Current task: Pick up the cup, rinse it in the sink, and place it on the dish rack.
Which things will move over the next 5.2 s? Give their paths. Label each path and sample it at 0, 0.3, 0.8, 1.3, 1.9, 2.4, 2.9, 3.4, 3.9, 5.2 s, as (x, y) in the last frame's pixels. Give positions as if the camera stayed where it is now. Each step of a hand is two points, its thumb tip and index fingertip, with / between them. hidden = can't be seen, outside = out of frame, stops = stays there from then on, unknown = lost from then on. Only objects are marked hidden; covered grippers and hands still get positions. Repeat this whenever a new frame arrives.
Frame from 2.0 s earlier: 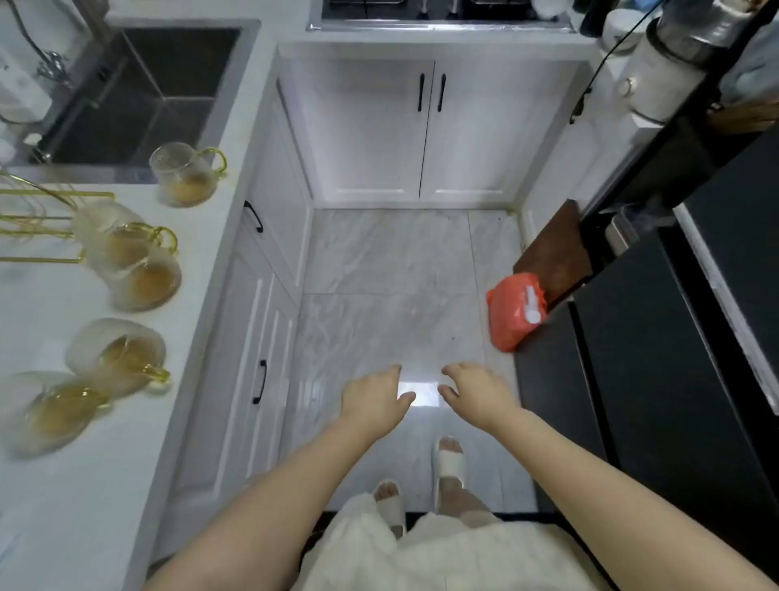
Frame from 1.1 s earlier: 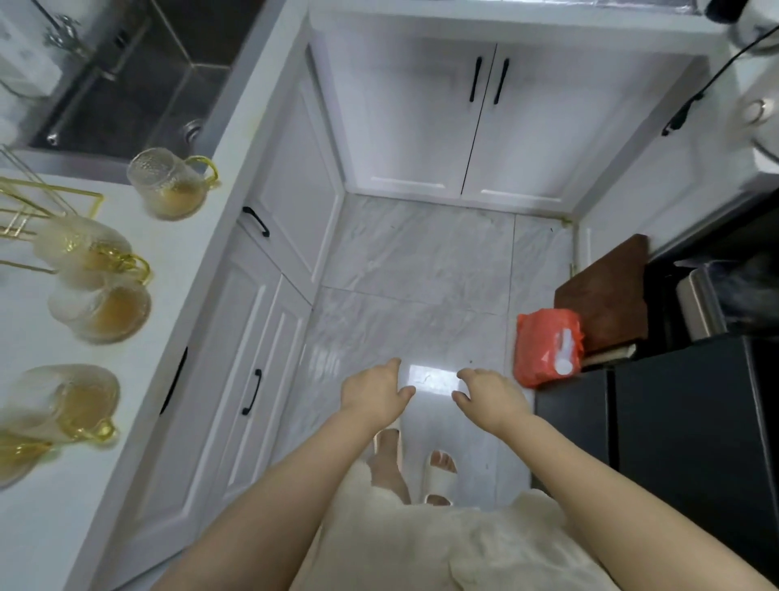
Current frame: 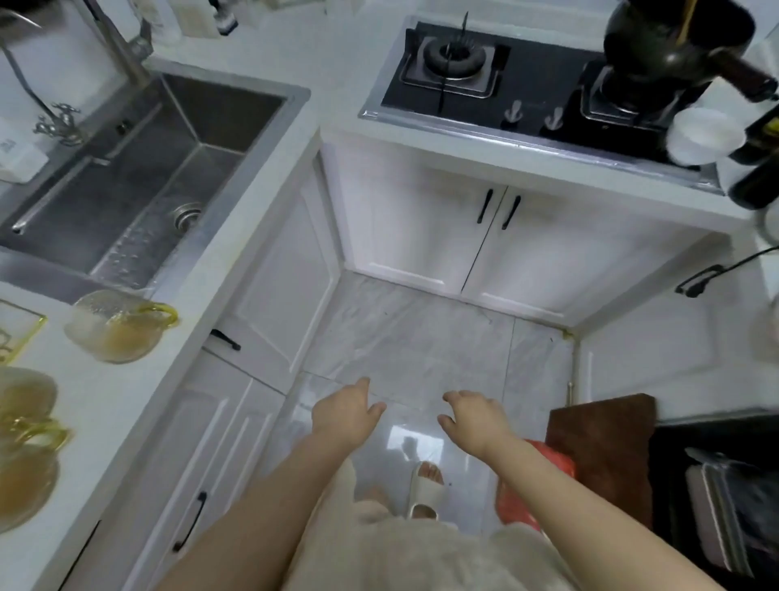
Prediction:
textured glass cup with gold handle: (116, 325) (116, 325) (116, 325) (116, 325) (116, 325) (116, 325) (116, 325) (111, 322) (90, 271) (173, 105)
left hand: (381, 394)/(365, 369) (386, 355)/(368, 338) (348, 274)/(334, 263) (347, 229)/(328, 230) (310, 163)/(285, 166) (218, 165)/(190, 168) (117, 248)/(48, 286) (124, 282)/(62, 346) (106, 230)/(40, 265) (146, 82)/(128, 107)
right hand: (442, 411)/(448, 396) (447, 368)/(450, 356) (400, 278)/(405, 268) (389, 210)/(389, 207) (324, 147)/(314, 143) (237, 161)/(220, 155) (161, 236)/(128, 238) (128, 295)/(84, 297) (121, 258)/(72, 251) (179, 94)/(153, 78)

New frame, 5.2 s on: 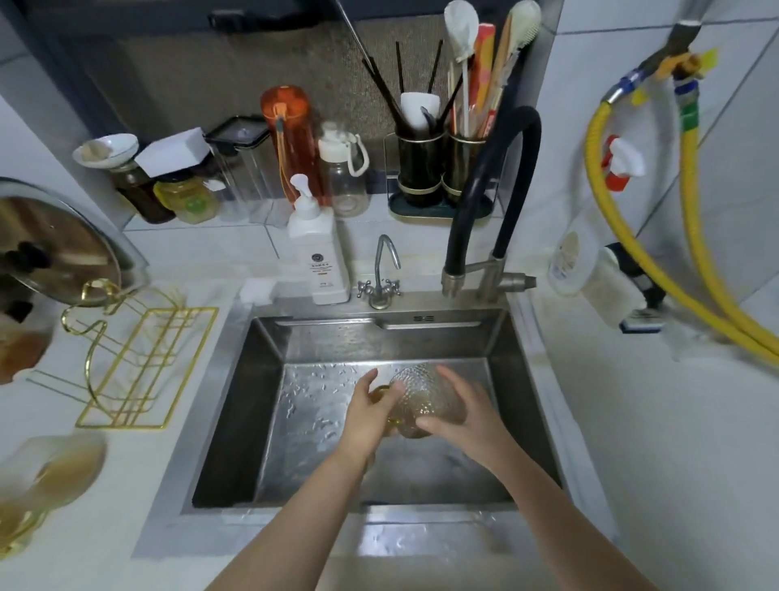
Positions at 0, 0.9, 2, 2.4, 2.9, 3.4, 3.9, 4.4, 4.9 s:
textured glass cup with gold handle: (422, 400) (419, 383) (455, 332) (457, 331) (448, 343) (455, 350) (446, 366) (436, 347) (431, 345)
left hand: (406, 383)/(382, 369) (393, 365)/(397, 374) (422, 339)/(427, 335) (425, 340)/(430, 337) (416, 350)/(421, 346) (423, 356)/(428, 349) (417, 368)/(419, 358) (410, 346)/(410, 339) (404, 344)/(406, 337)
right hand: (417, 422)/(432, 369) (388, 400)/(439, 368) (526, 287)/(525, 295) (536, 285)/(527, 292) (499, 306)/(500, 314) (442, 374)/(456, 331) (426, 387)/(448, 347) (422, 360)/(436, 326) (423, 361)/(438, 328)

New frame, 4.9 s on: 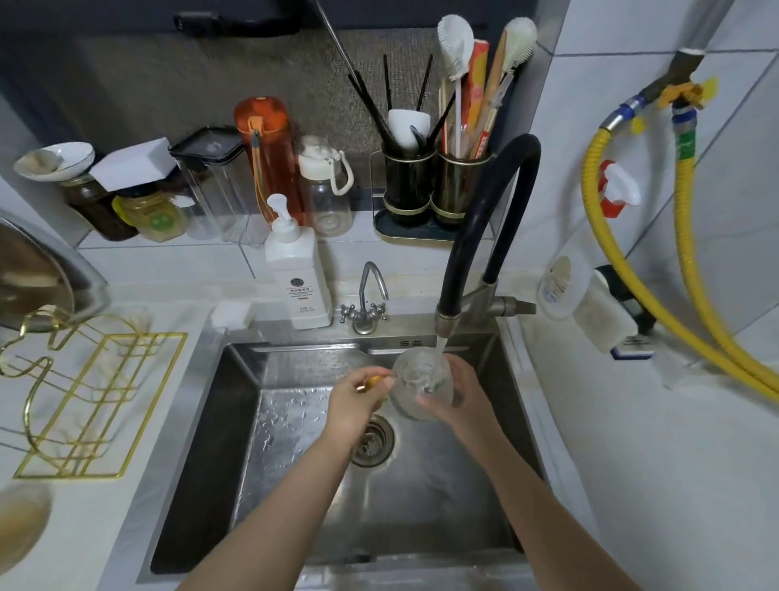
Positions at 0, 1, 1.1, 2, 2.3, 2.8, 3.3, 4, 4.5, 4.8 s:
textured glass cup with gold handle: (421, 383) (436, 372) (446, 373) (429, 394) (429, 389) (458, 387) (450, 378) (440, 381) (426, 387) (418, 408)
left hand: (393, 382)/(394, 375) (420, 370)/(418, 366) (431, 368)/(426, 365) (390, 376)/(397, 376) (392, 374)/(395, 371) (447, 356)/(449, 350) (430, 375)/(420, 383) (411, 396)/(403, 395) (390, 395)/(388, 400) (374, 404)/(382, 412)
right hand: (413, 403)/(429, 364) (435, 395)/(439, 358) (440, 393)/(447, 360) (421, 389)/(456, 347) (414, 408)/(428, 365) (452, 390)/(471, 369) (449, 412)/(462, 354) (497, 327)/(516, 309) (462, 383)/(470, 342) (413, 448)/(430, 389)

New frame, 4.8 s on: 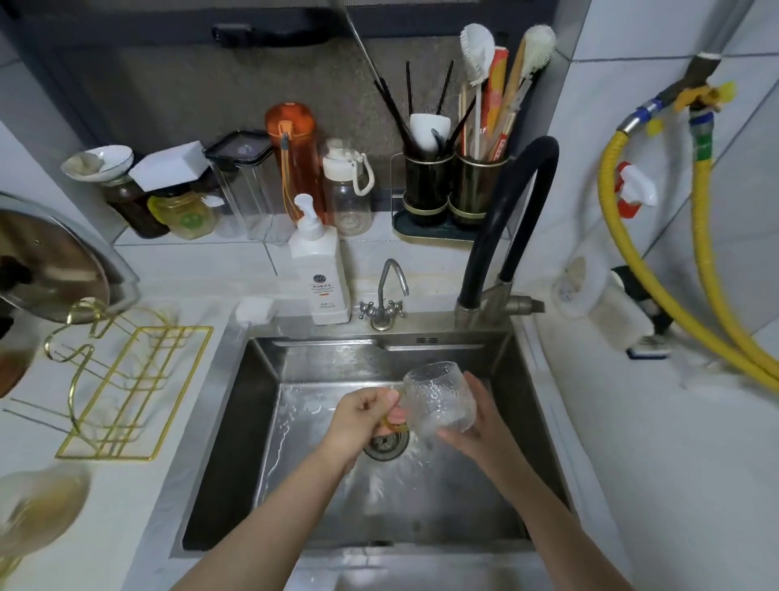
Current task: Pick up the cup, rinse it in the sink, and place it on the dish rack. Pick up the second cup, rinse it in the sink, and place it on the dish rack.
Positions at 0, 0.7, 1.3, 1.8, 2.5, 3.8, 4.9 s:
textured glass cup with gold handle: (437, 398) (405, 438) (361, 443) (273, 437) (173, 332) (177, 320) (181, 323)
left hand: (395, 394)/(403, 402) (377, 437)/(379, 418) (320, 435)/(320, 462) (232, 445)/(240, 430) (126, 350)/(134, 333) (150, 334)/(143, 322) (27, 507)/(40, 488)
right hand: (432, 436)/(449, 381) (393, 450)/(425, 406) (348, 438)/(380, 439) (259, 438)/(287, 398) (156, 330)/(189, 293) (179, 319)/(196, 299) (117, 496)/(121, 474)

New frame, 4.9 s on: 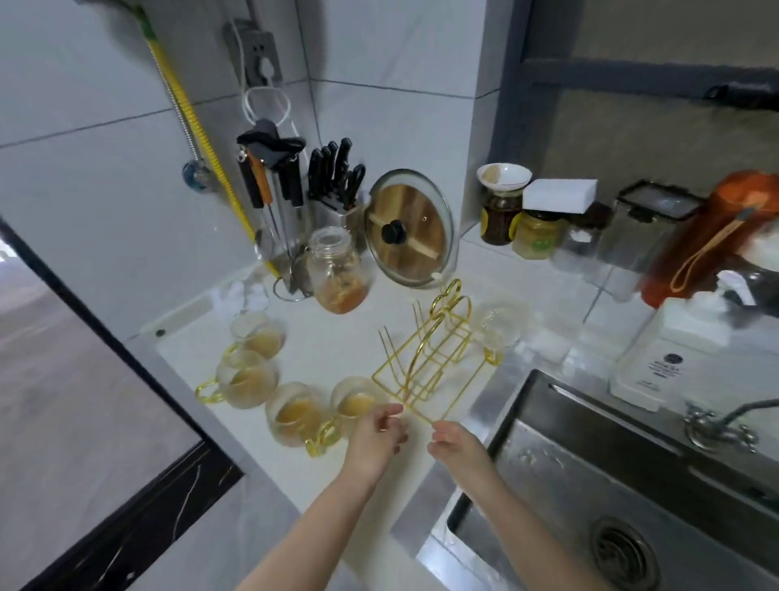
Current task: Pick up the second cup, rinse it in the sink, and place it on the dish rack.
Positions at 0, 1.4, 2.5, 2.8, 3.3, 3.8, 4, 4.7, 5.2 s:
textured glass cup with gold handle: (359, 406) (410, 422) outside (718, 585) (745, 557) (759, 542) outside outside outside
left hand: (398, 421)/(404, 410) (361, 425)/(370, 420) (743, 590)/(742, 582) outside outside outside outside outside outside
right hand: (429, 448)/(429, 430) (374, 441)/(397, 405) outside outside outside outside outside outside outside

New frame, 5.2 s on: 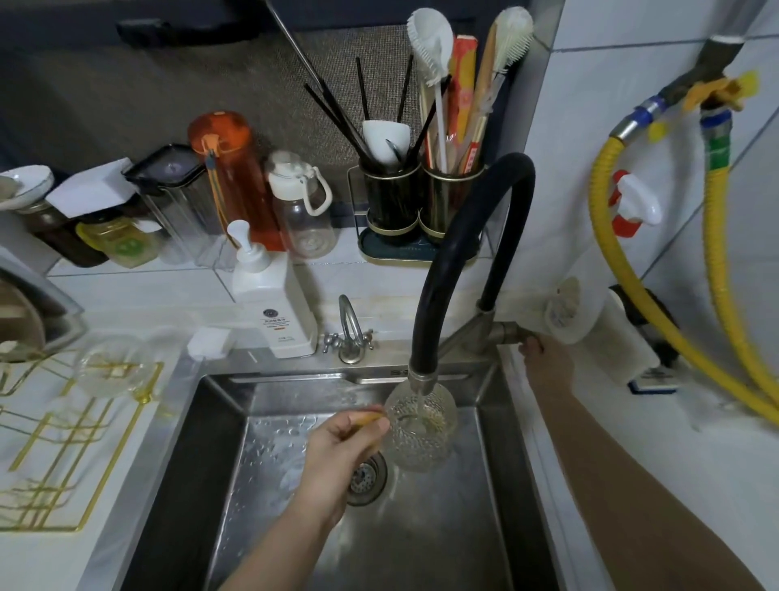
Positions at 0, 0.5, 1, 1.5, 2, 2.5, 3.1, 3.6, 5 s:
textured glass cup with gold handle: (420, 424) (415, 427) (419, 434) (413, 465) (402, 434) (423, 444) (388, 520) (396, 470) (435, 448)
left hand: (386, 425)/(389, 423) (382, 422)/(382, 421) (385, 434)/(383, 426) (371, 453)/(378, 443) (349, 425)/(356, 407) (371, 434)/(378, 420) (349, 470)/(358, 483) (344, 442)/(355, 432) (399, 443)/(395, 433)
right hand: (534, 339)/(523, 346) (427, 445)/(430, 406) (393, 476)/(431, 411) (397, 493)/(426, 447) (395, 441)/(405, 417) (413, 466)/(432, 429) (398, 495)/(406, 512) (397, 470)/(412, 476) (431, 479)/(446, 439)

